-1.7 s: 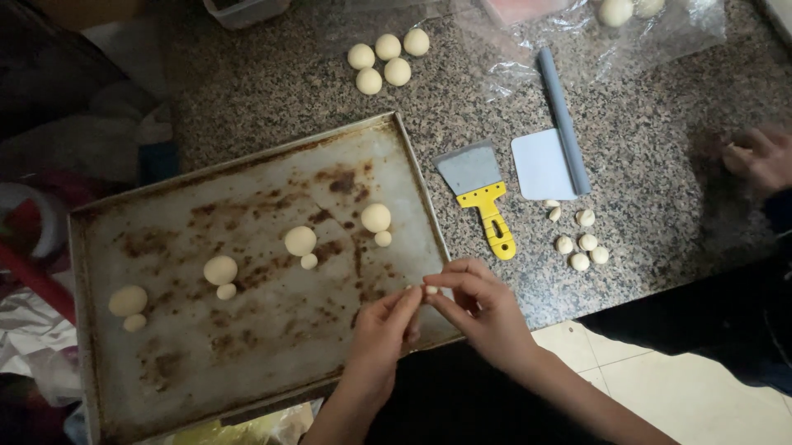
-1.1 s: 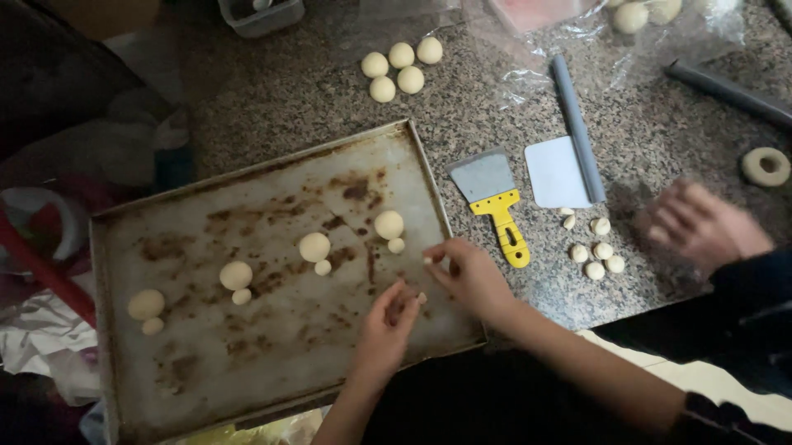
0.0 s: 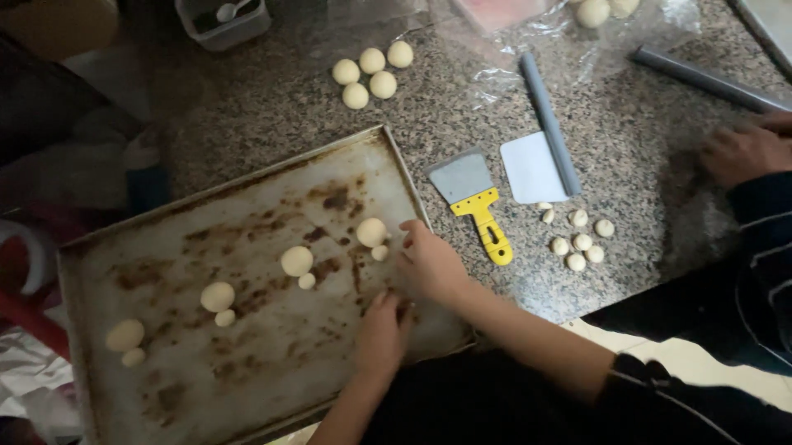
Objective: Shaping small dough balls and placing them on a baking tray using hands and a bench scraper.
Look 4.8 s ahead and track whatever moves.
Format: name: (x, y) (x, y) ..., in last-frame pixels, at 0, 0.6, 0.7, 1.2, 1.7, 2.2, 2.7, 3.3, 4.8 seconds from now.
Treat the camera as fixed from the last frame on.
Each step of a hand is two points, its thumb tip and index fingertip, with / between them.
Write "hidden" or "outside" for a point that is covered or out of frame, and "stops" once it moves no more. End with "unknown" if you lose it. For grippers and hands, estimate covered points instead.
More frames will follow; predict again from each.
small dough scrap: (544, 206) (544, 206) (544, 206) (542, 207) (504, 240) (424, 312) (420, 306) hidden (485, 266)
right hand: (395, 253)/(406, 231) (541, 211)/(552, 209) (539, 206)/(550, 208) (542, 206)/(549, 202) (490, 241)/(491, 239) (424, 315)/(411, 294) (427, 311)/(418, 305) (421, 326)/(412, 311) (498, 283)/(477, 258)

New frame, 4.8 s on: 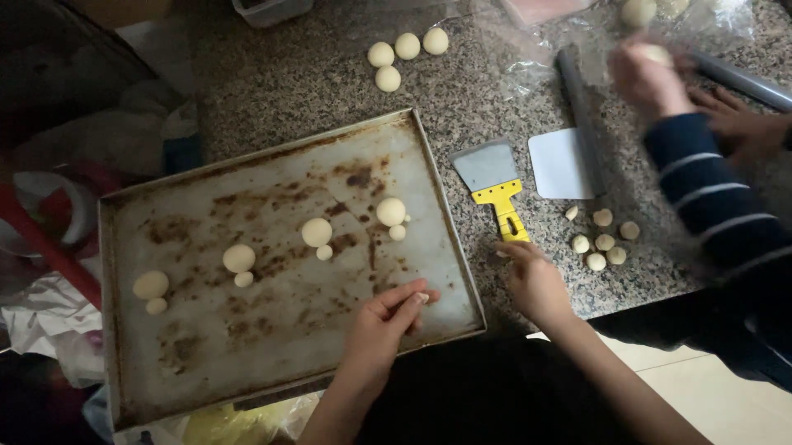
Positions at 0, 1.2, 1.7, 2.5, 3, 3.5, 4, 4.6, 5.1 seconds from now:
small pinch of dough: (423, 297) (431, 281) (436, 287) (433, 294) (433, 302) (435, 291) (433, 294) (421, 286) (429, 296)
left hand: (420, 297)/(428, 283) (429, 288)/(431, 279) (428, 290)/(428, 280) (423, 292)/(436, 296) (424, 299)/(426, 283) (429, 297)/(436, 287) (430, 300)/(432, 289) (422, 295)/(434, 299) (433, 300)/(445, 296)
right hand: (513, 273)/(494, 246) (441, 287)/(435, 277) (439, 296)/(436, 280) (439, 298)/(438, 300) (443, 300)/(433, 301) (441, 297)/(438, 299) (441, 298)/(438, 298) (441, 303)/(439, 300) (441, 303)/(432, 282)

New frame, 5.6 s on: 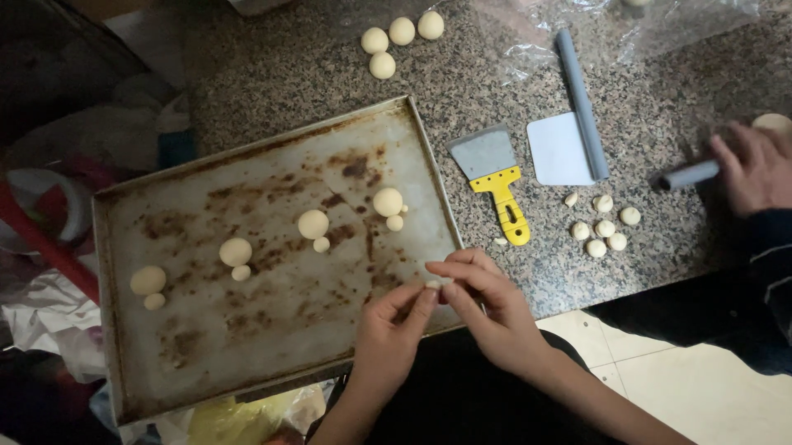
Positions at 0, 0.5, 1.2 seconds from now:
left hand: (434, 294)/(445, 291) (429, 295)/(441, 289) (421, 287)/(430, 283)
right hand: (447, 290)/(426, 269) (443, 295)/(422, 281) (429, 298)/(419, 276)

